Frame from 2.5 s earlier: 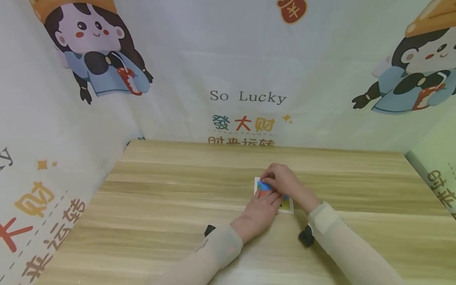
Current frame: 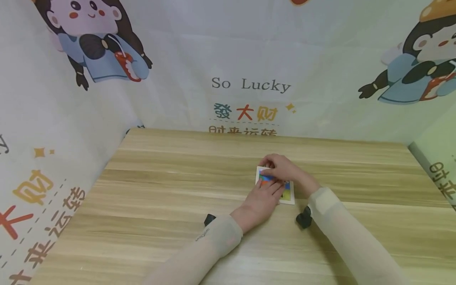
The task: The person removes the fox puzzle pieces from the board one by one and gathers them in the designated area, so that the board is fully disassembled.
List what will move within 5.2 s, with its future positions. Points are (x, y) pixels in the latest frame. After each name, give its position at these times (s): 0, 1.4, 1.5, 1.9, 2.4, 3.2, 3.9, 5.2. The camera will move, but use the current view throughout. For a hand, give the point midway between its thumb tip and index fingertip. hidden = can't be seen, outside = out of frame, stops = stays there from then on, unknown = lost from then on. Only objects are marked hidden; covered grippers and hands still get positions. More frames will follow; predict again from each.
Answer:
right hand: (252, 167) (258, 158) (261, 158) (263, 158) (257, 168) stops

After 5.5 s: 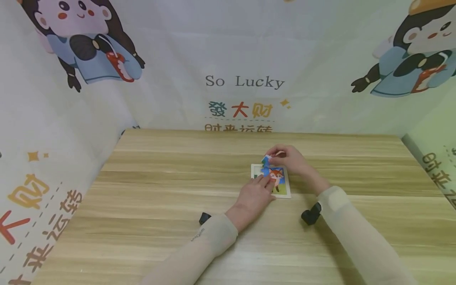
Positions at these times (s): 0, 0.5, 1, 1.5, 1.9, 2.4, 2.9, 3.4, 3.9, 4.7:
blue sky and green tree puzzle piece: (266, 161) (287, 153) (298, 155) (300, 158) stops
right hand: (259, 157) (277, 149) (287, 150) (289, 153) (289, 155) (292, 155) (287, 151) (275, 152) (264, 154) (251, 164)

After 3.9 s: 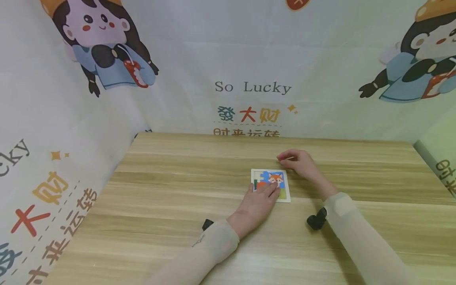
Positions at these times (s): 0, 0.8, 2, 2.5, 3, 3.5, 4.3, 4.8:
right hand: (271, 158) (258, 167) stops

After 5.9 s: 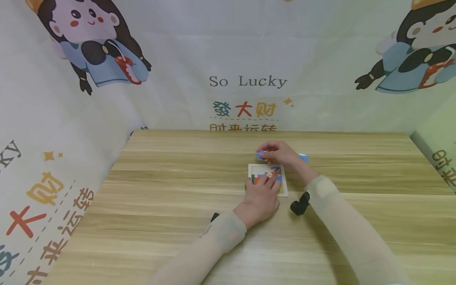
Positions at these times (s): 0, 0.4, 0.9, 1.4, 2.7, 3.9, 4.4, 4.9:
blue sky and fox ear puzzle piece: (261, 156) (275, 154) (294, 152) (309, 153) (318, 159) stops
right hand: (251, 152) (267, 151) (284, 148) (299, 149) (314, 151) (287, 150) (276, 153) (270, 159)

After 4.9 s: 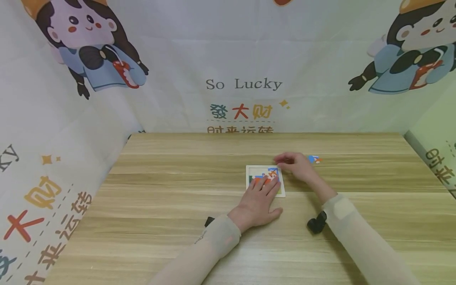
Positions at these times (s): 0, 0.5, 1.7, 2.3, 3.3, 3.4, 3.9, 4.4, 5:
fox face corner puzzle piece: (273, 173) (273, 172) (275, 170) (293, 160) (328, 158) stops
right hand: (267, 160) (262, 167) (264, 166) (284, 153) (316, 151) stops

